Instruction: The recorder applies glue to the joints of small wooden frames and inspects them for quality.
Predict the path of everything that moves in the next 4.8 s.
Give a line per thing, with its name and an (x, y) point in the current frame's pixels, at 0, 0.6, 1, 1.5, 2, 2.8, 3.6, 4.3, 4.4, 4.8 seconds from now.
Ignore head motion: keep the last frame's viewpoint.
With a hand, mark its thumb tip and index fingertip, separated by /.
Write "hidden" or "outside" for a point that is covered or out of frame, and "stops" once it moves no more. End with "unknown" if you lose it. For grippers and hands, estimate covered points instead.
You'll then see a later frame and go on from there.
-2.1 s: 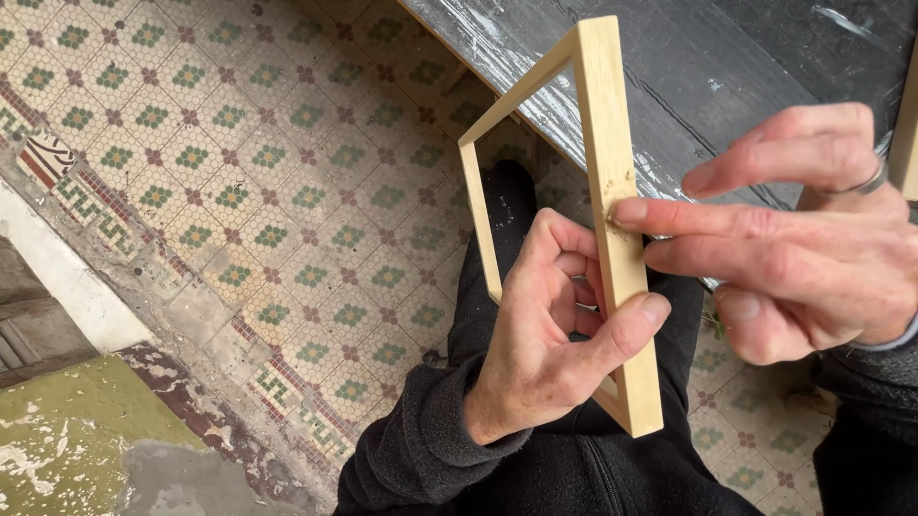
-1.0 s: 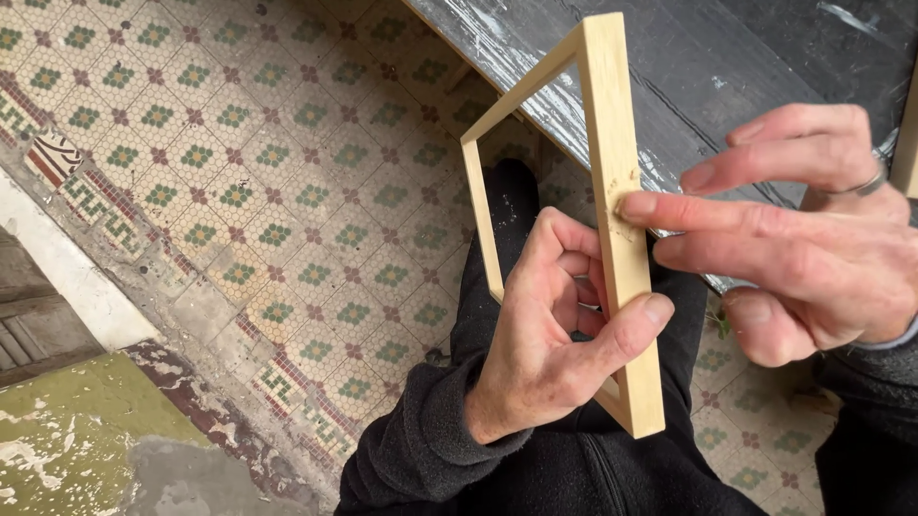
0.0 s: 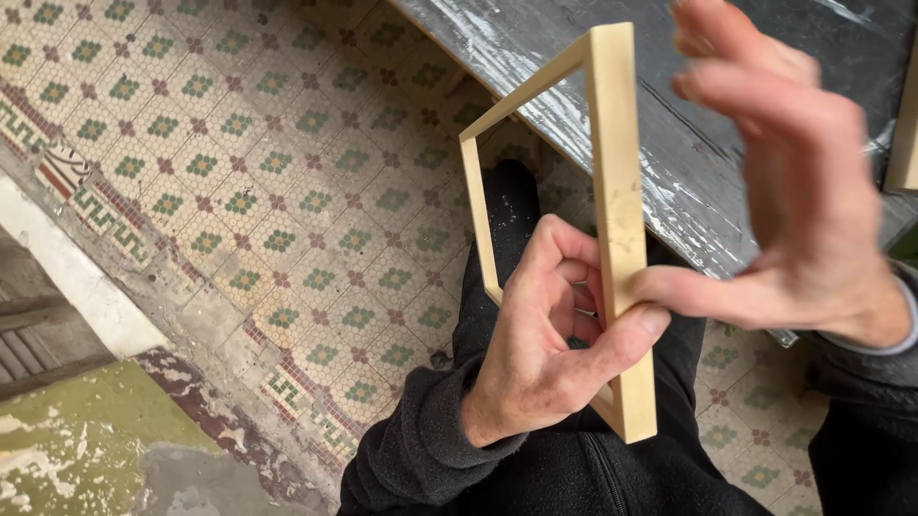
small light wooden frame: (577, 226) (583, 230) (590, 228) (576, 230) (510, 191) (479, 216) (574, 268) (566, 267) (584, 272) (623, 295)
left hand: (650, 322)/(610, 268) (655, 329)/(608, 275) (657, 331)/(613, 274) (643, 331)/(598, 277) (590, 294)/(552, 254) (522, 279)/(486, 249) (649, 369)/(606, 329) (675, 379)/(637, 348) (675, 383)/(637, 348) (682, 414)/(640, 358)
right hand: (644, 270)/(688, 121) (626, 263)/outside (630, 219)/outside (722, 148)/outside (702, 140)/(681, 154) (635, 247)/(625, 212) (741, 291)/(701, 317) (736, 283)/(841, 180) (830, 280)/(869, 208) (778, 439)/(723, 336)

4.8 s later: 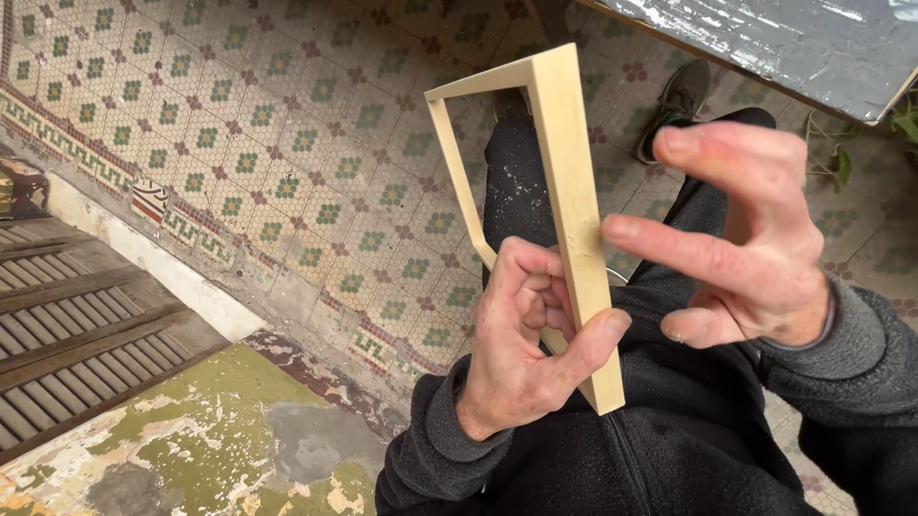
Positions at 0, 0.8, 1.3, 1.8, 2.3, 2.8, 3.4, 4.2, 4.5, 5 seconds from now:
small light wooden frame: (534, 215) (549, 222) (557, 221) (552, 227) (548, 225) (560, 229) (552, 225) (543, 223) (510, 204) (489, 198)
left hand: (615, 326)/(567, 276) (622, 343)/(582, 286) (633, 343)/(593, 287) (631, 348)/(590, 291) (625, 346)/(582, 288) (630, 352)/(586, 293) (613, 329)/(576, 268) (618, 331)/(574, 274) (628, 311)/(575, 265) (624, 300)/(571, 261)
right hand: (669, 338)/(622, 235) (689, 388)/(602, 253) (716, 413)/(616, 291) (747, 414)/(626, 275) (733, 394)/(611, 254) (809, 404)/(635, 260) (618, 276)/(714, 61) (682, 236)/(711, 126) (713, 331)/(615, 216) (672, 341)/(601, 228)

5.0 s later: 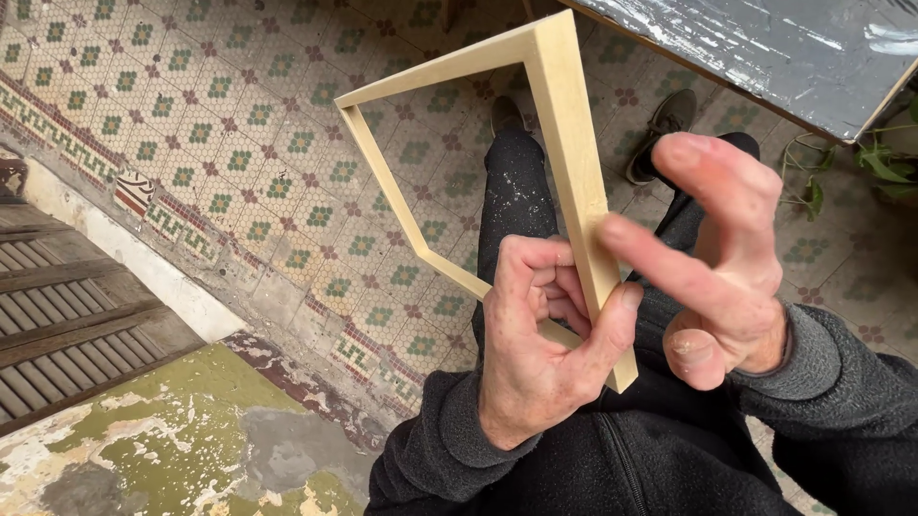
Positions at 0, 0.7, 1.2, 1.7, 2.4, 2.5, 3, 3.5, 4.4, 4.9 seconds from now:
small light wooden frame: (502, 193) (504, 193) (506, 195) (522, 202) (542, 222) (542, 223) (507, 218) (496, 201) (511, 210) (508, 205)
left hand: (632, 300)/(581, 260) (635, 304)/(580, 262) (637, 303)/(582, 261) (636, 310)/(583, 263) (621, 322)/(579, 271) (608, 315)/(571, 263) (558, 292)/(523, 243) (562, 295)/(528, 249) (588, 310)/(549, 262) (595, 313)/(555, 263)
right hand: (686, 337)/(615, 227) (680, 342)/(616, 223) (695, 343)/(624, 215) (701, 346)/(626, 217) (799, 231)/(697, 149) (889, 175)/(714, 118) (644, 135)/(595, 108) (628, 189)/(611, 153) (705, 106)/(685, 14) (818, 236)/(743, 232)

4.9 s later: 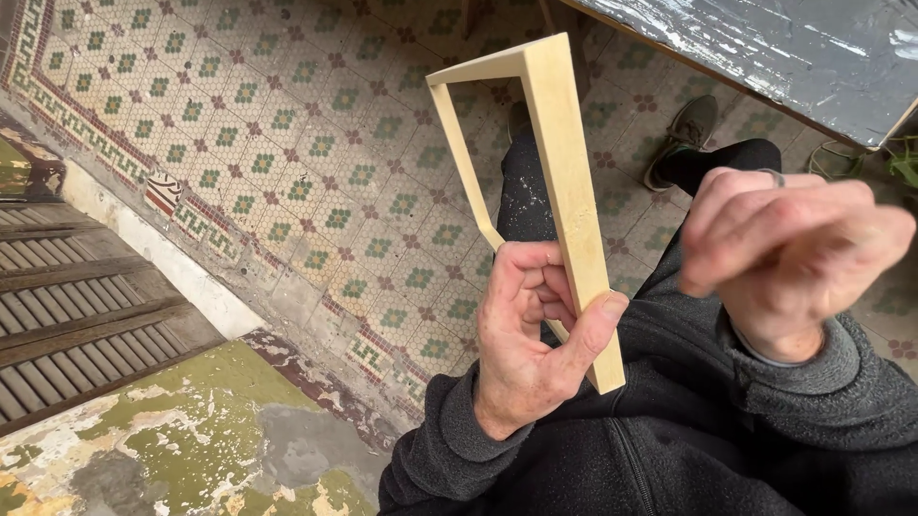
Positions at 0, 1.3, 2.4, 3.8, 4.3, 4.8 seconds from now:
small light wooden frame: (534, 201) (510, 193) (534, 205) (511, 219) (561, 239) (552, 221)
left hand: (618, 308)/(579, 258) (630, 301)/(582, 258) (626, 318)/(582, 270) (617, 308)/(580, 267) (614, 339)/(582, 286) (621, 333)/(591, 280)
right hand: (850, 233)/(771, 229) (680, 326)/(626, 234) (599, 273)/(732, 81) (479, 163)/outside (906, 178)/(752, 124) (788, 185)/(634, 239)

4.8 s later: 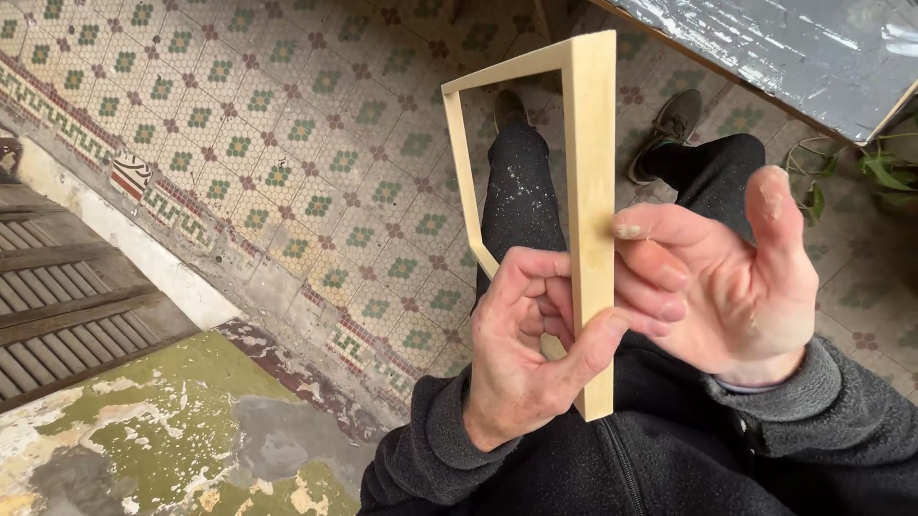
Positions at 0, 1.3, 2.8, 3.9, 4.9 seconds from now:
small light wooden frame: (545, 212) (512, 227) (492, 203) (406, 208) (296, 93)
left hand: (615, 325)/(584, 273) (591, 325)/(556, 279) (578, 288)/(542, 253) (463, 255)/(433, 231) (378, 121)/(350, 108)
right hand: (780, 175)/(630, 230) (687, 322)/(658, 201) (720, 239)/(679, 148) (629, 63)/(619, 93) outside

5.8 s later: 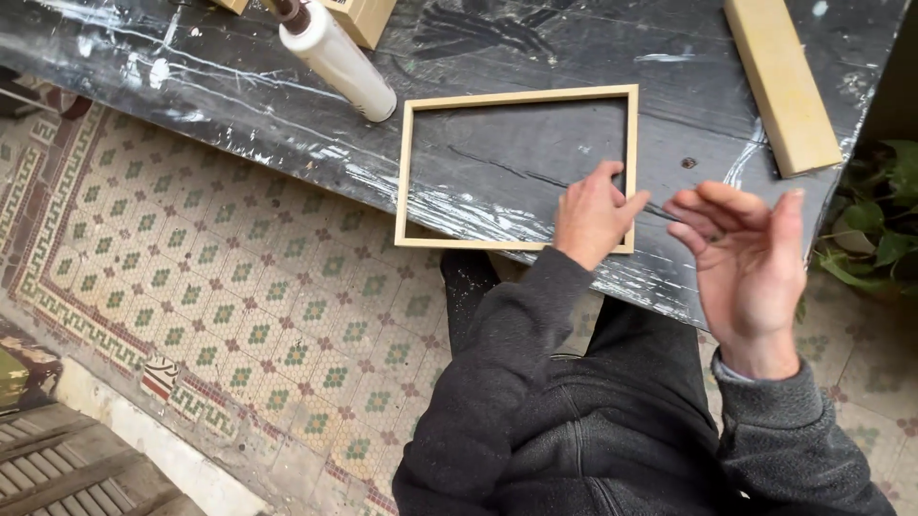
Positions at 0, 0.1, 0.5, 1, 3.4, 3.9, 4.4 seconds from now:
small light wooden frame: (516, 169) (498, 169) (498, 169) (498, 169) (483, 323) (478, 327) (481, 312)
white glue bottle with brown nozzle: (337, 62) (337, 62) (337, 62) (337, 62) hidden hidden (625, 131)
left hand: (640, 187)/(615, 161) (579, 180)/(571, 147) (267, 396)/(294, 269) (260, 388)/(268, 276) outside/(457, 395) outside/(460, 386) outside/(452, 383)
right hand: (811, 199)/(707, 201) (722, 232)/(634, 214) (434, 493)/(387, 358) (371, 455)/(345, 338) unknown

